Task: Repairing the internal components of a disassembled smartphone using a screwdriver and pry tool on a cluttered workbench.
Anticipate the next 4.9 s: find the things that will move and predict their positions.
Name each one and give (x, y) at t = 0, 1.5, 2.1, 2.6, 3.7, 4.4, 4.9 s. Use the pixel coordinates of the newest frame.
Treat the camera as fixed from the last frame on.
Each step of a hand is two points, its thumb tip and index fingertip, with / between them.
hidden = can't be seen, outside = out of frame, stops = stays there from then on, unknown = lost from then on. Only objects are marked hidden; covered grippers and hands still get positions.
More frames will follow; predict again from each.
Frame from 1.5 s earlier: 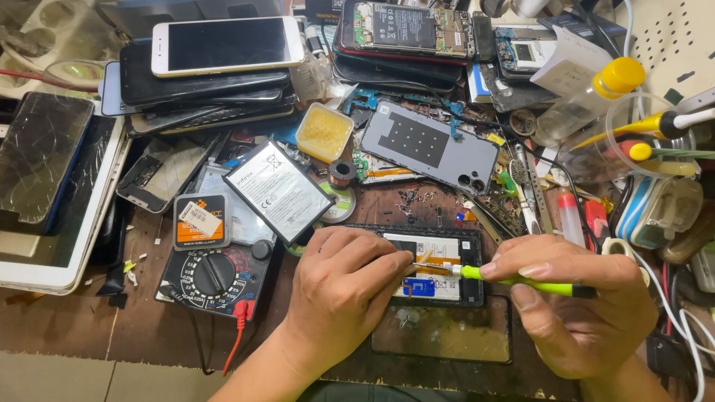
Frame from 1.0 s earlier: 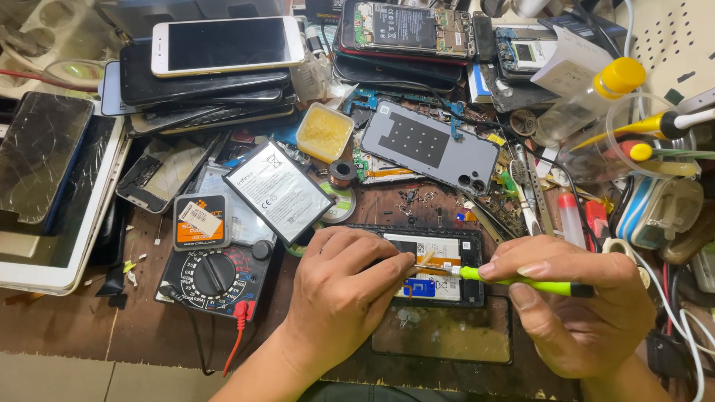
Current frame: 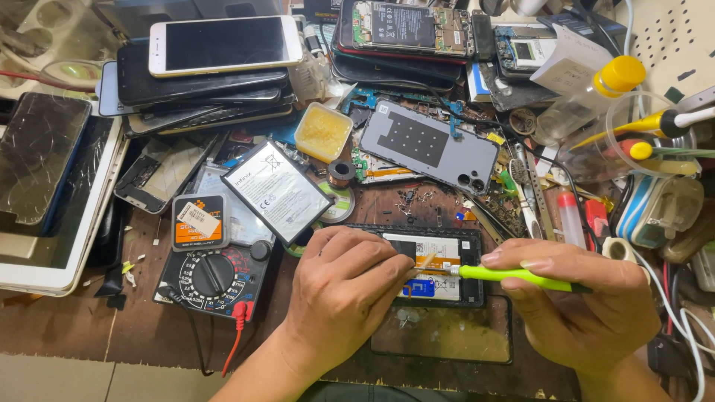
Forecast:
green-handled screwdriver: (508, 276) (548, 259) (547, 243) (504, 219) (421, 190) (365, 205) (371, 201)
opened black smartphone with exposed battery: (416, 266) (411, 264) (441, 268) (430, 266) (407, 265) stops
left hand: (412, 263)/(405, 268) (404, 315)/(371, 241) (428, 300)/(414, 238) (412, 311)/(404, 259) (407, 305)/(391, 267) stops
right hand: (510, 282)/(539, 266) (532, 264)/(606, 238) (527, 246)/(603, 214) (491, 234)/(546, 186) (404, 209)/(438, 159) (375, 198)/(386, 191) (375, 192)/(382, 174)

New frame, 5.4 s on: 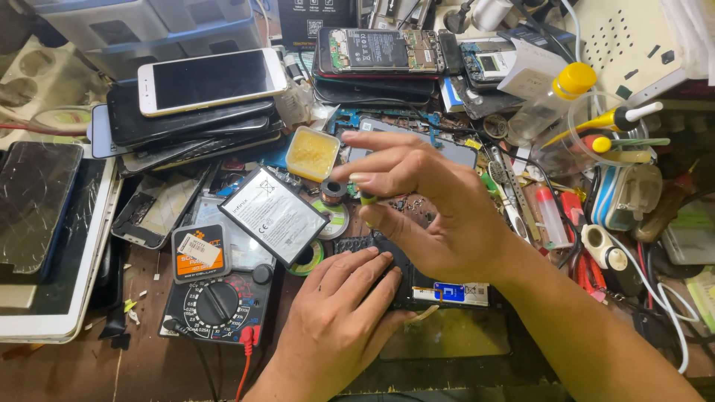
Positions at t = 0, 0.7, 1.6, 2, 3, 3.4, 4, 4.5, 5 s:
green-handled screwdriver: (368, 200) (393, 196) (507, 179) (495, 183) (504, 191) (493, 216) (482, 232) stops
opened black smartphone with exposed battery: (413, 274) (418, 270) (429, 272) stops
left hand: (413, 307)/(397, 272) (418, 309)/(398, 273) (416, 312)/(397, 274) (416, 310)/(399, 274) (415, 308)/(400, 272) (408, 262)/(398, 250) (405, 259)/(395, 258) stops
right hand: (367, 212)/(370, 197) (368, 213)/(405, 186) (497, 188)/(547, 160) (483, 191)/(527, 164) (492, 202)/(543, 174) (491, 229)/(545, 189) (481, 246)/(526, 205) (485, 245)/(544, 206) (482, 249)/(540, 207)

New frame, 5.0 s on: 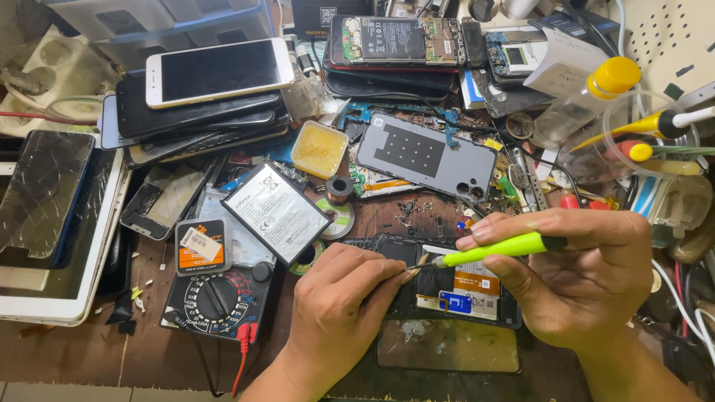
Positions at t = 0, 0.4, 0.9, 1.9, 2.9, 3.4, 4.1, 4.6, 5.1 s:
green-handled screwdriver: (495, 250) (494, 251) (493, 248) (493, 246) (490, 247) (497, 226) (517, 186) (498, 202) (476, 207)
left hand: (405, 270)/(397, 270) (405, 270)/(397, 270) (404, 270)/(399, 268) (404, 270)/(398, 268) (405, 271)/(399, 269) (412, 278)/(401, 245) (418, 283)/(401, 276) stops
right hand: (491, 264)/(558, 224) (490, 265)/(556, 226) (492, 261)/(554, 223) (493, 259)/(551, 221) (486, 261)/(542, 219) (493, 230)/(550, 191) (530, 172)/(570, 148) (487, 206)/(568, 180) (461, 215)/(507, 187)

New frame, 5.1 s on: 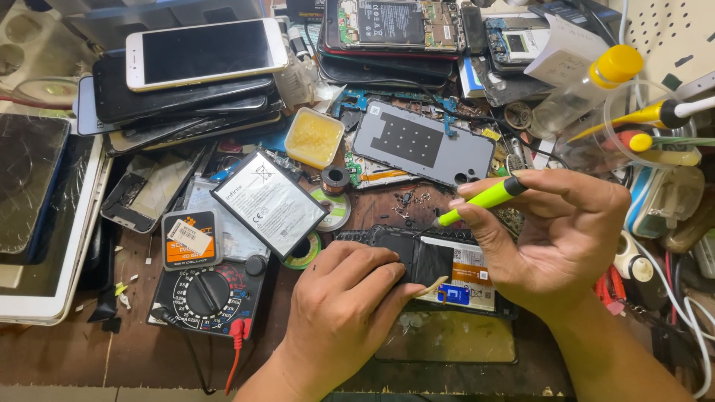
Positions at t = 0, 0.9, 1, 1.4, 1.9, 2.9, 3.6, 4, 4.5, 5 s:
green-handled screwdriver: (476, 202) (443, 208) (446, 203) (450, 215) (456, 211) (451, 202) (567, 173) (537, 184) (507, 192) (499, 193)
right hand: (460, 211)/(508, 182) (422, 214)/(478, 203) (425, 216)/(474, 194) (452, 217)/(485, 208) (429, 235)/(474, 208) (421, 239)/(475, 193) (550, 179)/(616, 151) (522, 192)/(576, 162) (495, 202)/(550, 181) (489, 201)/(541, 181)

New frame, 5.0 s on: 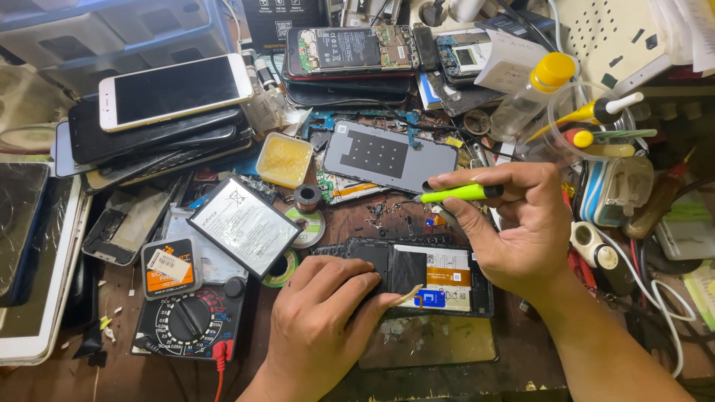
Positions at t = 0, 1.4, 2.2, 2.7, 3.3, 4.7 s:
green-handled screwdriver: (454, 194) (453, 244) (454, 246) (453, 249) (449, 250) (441, 246)
opened black smartphone with exposed battery: (409, 277) (396, 281) (394, 283) (395, 283) (394, 280) (392, 277)
left hand: (395, 292)/(376, 282) (371, 277)/(365, 271) (374, 280)/(368, 274) (371, 278)/(366, 279) (370, 278)/(367, 277) (420, 334)/(367, 289)
right hand: (447, 203)/(487, 179) (458, 255)/(502, 218) (462, 258)/(505, 218) (457, 258)/(502, 220) (453, 260)/(495, 222) (441, 262)/(474, 221)

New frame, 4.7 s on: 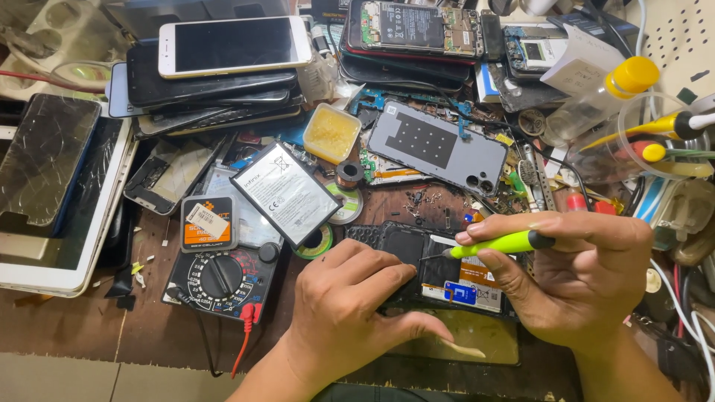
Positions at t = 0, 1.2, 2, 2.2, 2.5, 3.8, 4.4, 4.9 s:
green-handled screwdriver: (496, 246) (445, 243) (459, 244) (467, 248) (472, 243) (465, 247) (547, 185) (517, 195)
right hand: (491, 262)/(541, 225) (449, 247)/(469, 240) (448, 268)/(487, 239) (435, 265)/(495, 246) (444, 261)/(504, 241) (446, 259)/(491, 246) (526, 185)/(587, 165) (497, 200)/(551, 179)

